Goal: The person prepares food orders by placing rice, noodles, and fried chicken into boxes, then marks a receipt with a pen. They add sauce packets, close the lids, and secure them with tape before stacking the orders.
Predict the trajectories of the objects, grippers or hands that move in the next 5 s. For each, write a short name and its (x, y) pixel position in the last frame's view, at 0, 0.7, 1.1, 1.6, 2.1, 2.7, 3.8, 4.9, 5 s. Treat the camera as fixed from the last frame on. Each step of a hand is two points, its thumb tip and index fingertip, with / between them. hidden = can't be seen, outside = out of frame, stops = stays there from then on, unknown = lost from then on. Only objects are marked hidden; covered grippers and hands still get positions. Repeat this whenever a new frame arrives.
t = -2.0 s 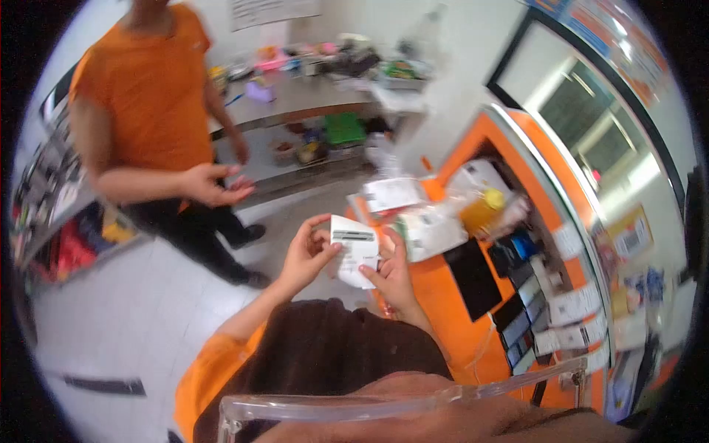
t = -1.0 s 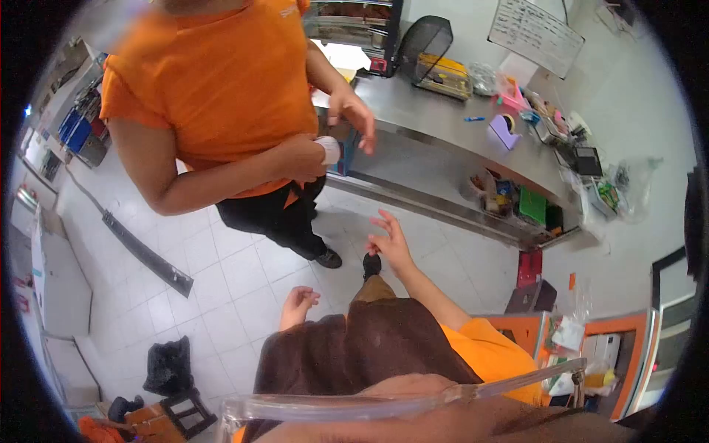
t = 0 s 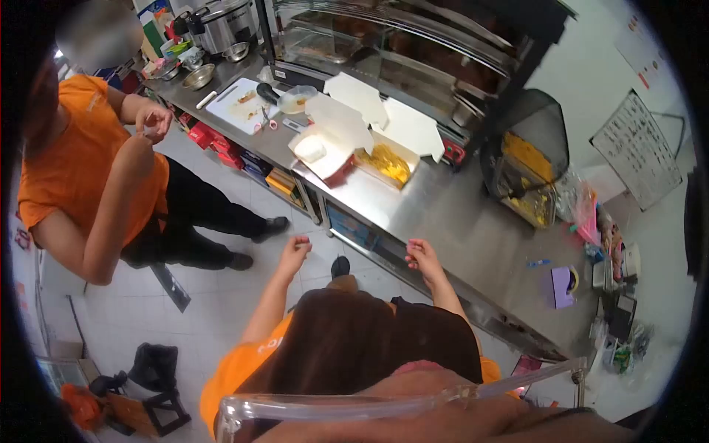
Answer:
long curled order receipt: hidden hidden outside outside outside outside outside outside (284, 6)
left hand: (309, 245)/(306, 238) (295, 157)/(279, 154) (267, 81)/(258, 76) (256, 65)/(254, 64) (281, 93)/(280, 86) (290, 114)/(293, 105) (253, 110)/(253, 106) (269, 14)/outside (268, 22)/outside
right hand: (410, 248)/(409, 242) (414, 167)/(415, 163) (351, 112)/(349, 108) (326, 101)/(325, 96) (307, 73)/(302, 68) (413, 31)/(438, 43) (461, 56)/(474, 64) (390, 51)/(398, 55) (386, 51)/(392, 57)

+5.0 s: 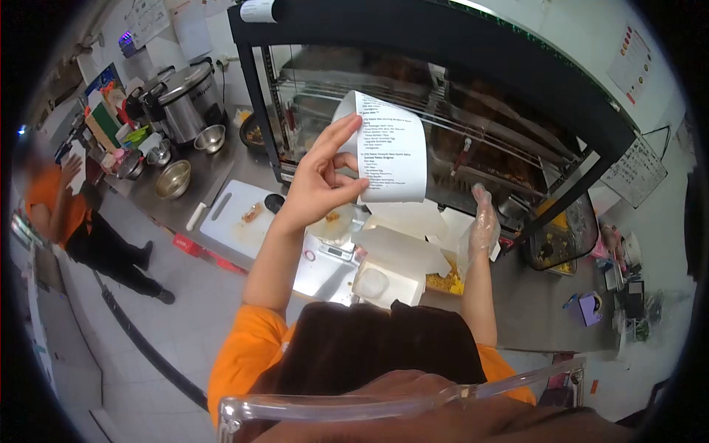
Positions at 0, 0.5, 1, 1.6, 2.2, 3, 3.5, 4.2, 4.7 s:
long curled order receipt: (388, 150) (398, 192) (415, 225) (381, 292) (358, 312) (350, 300) (346, 303) (347, 302) (356, 295)
sliding glass door with red handle: (512, 150) (512, 150) (512, 150) (444, 133) (442, 127) stops
left hand: (364, 184)/(362, 119) (375, 238)/(374, 164) (393, 259)/(389, 192) (368, 297)/(365, 277) (344, 319)/(339, 300) (335, 313)/(334, 294) (329, 312)/(328, 295) (331, 308)/(330, 291) (341, 302)/(340, 286)
right hand: (488, 194)/(479, 188) (442, 227)/(449, 196) (432, 257)/(444, 221) (473, 173)/(498, 154) (514, 158)/(520, 155) (570, 147)/(567, 150) (527, 116)/(529, 123) (558, 142)/(564, 130) (555, 135)/(556, 125)

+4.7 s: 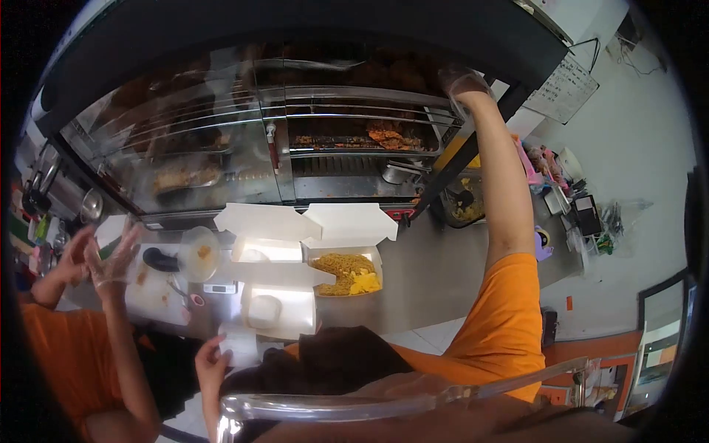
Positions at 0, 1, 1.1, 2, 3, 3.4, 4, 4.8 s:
long curled order receipt: (238, 346) (240, 353) (241, 355) (225, 369) (231, 366) (223, 345) (192, 313) (261, 307)
round fried chicken piece: hidden hidden hidden hidden (348, 303) (333, 311) (357, 312) (363, 297)
left hand: (229, 356)/(222, 338) (230, 364)/(223, 347) (230, 365)/(223, 349) (218, 378)/(208, 363) (222, 375)/(214, 359) (220, 357)/(212, 342) (236, 340)/(204, 325) (256, 329)/(235, 292)
right hand: (436, 68)/(435, 55) (394, 198)/(387, 177) (396, 198)/(388, 179) (401, 56)/(407, 50) (355, 302)/(339, 287) (330, 312)/(327, 298) (360, 301)/(351, 299) (369, 290)/(360, 284)

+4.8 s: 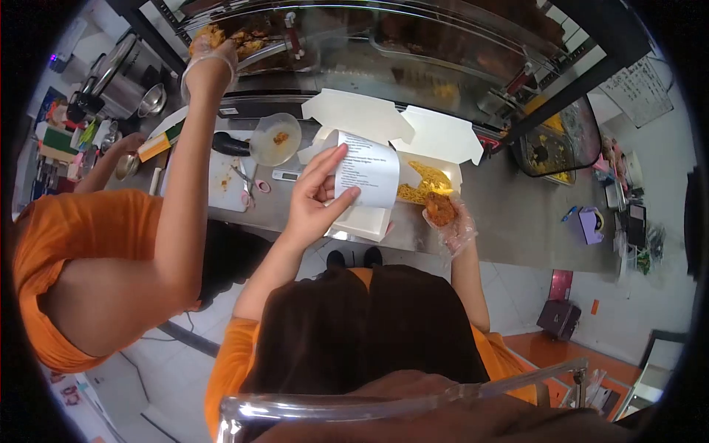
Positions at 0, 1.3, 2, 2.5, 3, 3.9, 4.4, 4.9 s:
long curled order receipt: (366, 172) (334, 183) (318, 154) (327, 185) (326, 185) (292, 190) stops
round fried chicken piece: (440, 209) (426, 201) (417, 219) (429, 162) (406, 171) stops
red and white takeout box with wrapped rice: (360, 221) (360, 221) (360, 221) (360, 221) (360, 221) (350, 206) stops
left hand: (355, 193)/(345, 147) (342, 227)/(341, 231) (325, 179)/(324, 165) (328, 213)/(327, 196) (324, 215)/(322, 199) (310, 211)/(308, 209) stops
right hand: (453, 199)/(444, 192) (446, 191)/(431, 177) (429, 208)/(415, 200) (420, 162)/(424, 148) (443, 197)/(438, 200) (379, 225)/(377, 223) (379, 219)/(374, 216) (382, 216)/(379, 215)

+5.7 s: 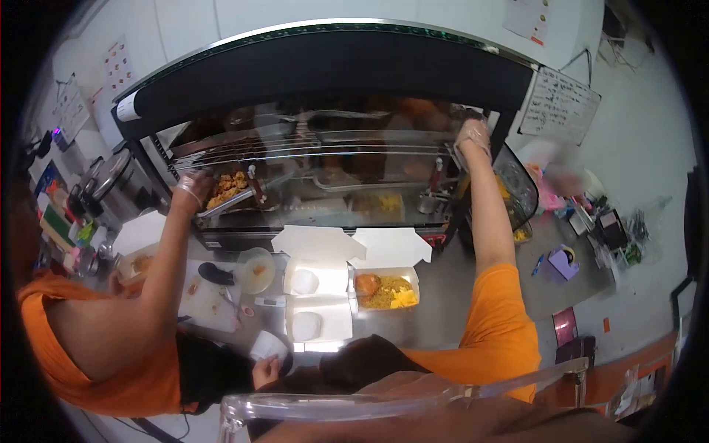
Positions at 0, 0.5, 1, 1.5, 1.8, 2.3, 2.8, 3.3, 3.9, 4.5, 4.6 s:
fried chicken piece: hidden hidden (483, 140) (341, 318) (329, 321) (334, 324) stops
fried chicken piece: hidden hidden hidden hidden hidden hidden hidden hidden hidden (482, 141) (481, 157)
left hand: (275, 360)/(274, 356) (277, 361)/(279, 358) (284, 351)/(285, 347) (279, 352)/(280, 346) (276, 355)/(277, 349) (265, 356)/(267, 351) (267, 359)/(267, 355) (267, 357)/(268, 353) (268, 358)/(268, 354) (275, 348)/(277, 345) (274, 349)/(277, 346)
right hand: (458, 122)/(464, 112) (453, 102)/(460, 87) (473, 145)/(495, 143) (336, 321)/(338, 305) (333, 319)/(330, 310) (463, 134)/(463, 121) (452, 106)/(456, 102) (455, 106)/(460, 103) (458, 107)/(464, 107) (492, 148)/(501, 146) (491, 164)/(496, 160)

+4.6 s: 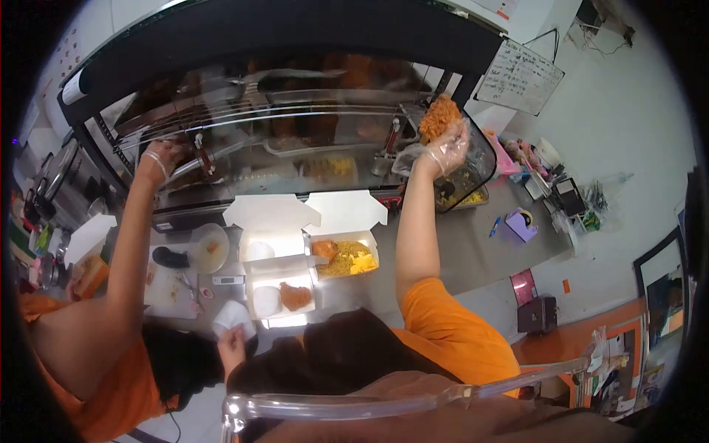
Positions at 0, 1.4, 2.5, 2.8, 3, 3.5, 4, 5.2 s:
long curled order receipt: (234, 320) (228, 296) (174, 217) (187, 279) (320, 339) hidden hidden (613, 354)
fried chicken piece: (440, 119) hidden (292, 258) hidden hidden hidden hidden hidden
left hand: (239, 331)/(241, 327) (262, 308)/(259, 300) (212, 236)/(184, 218) (248, 268)/(228, 279) (377, 332)/(349, 325) (458, 383)/(457, 376) (547, 390)/(543, 389) (610, 359)/(611, 356)
right hand: (452, 124)/(458, 122) (258, 226)/(268, 208) (349, 372)/(346, 354) (425, 426)/(429, 419) outside outside (531, 434)/(528, 433) (606, 387)/(608, 383)

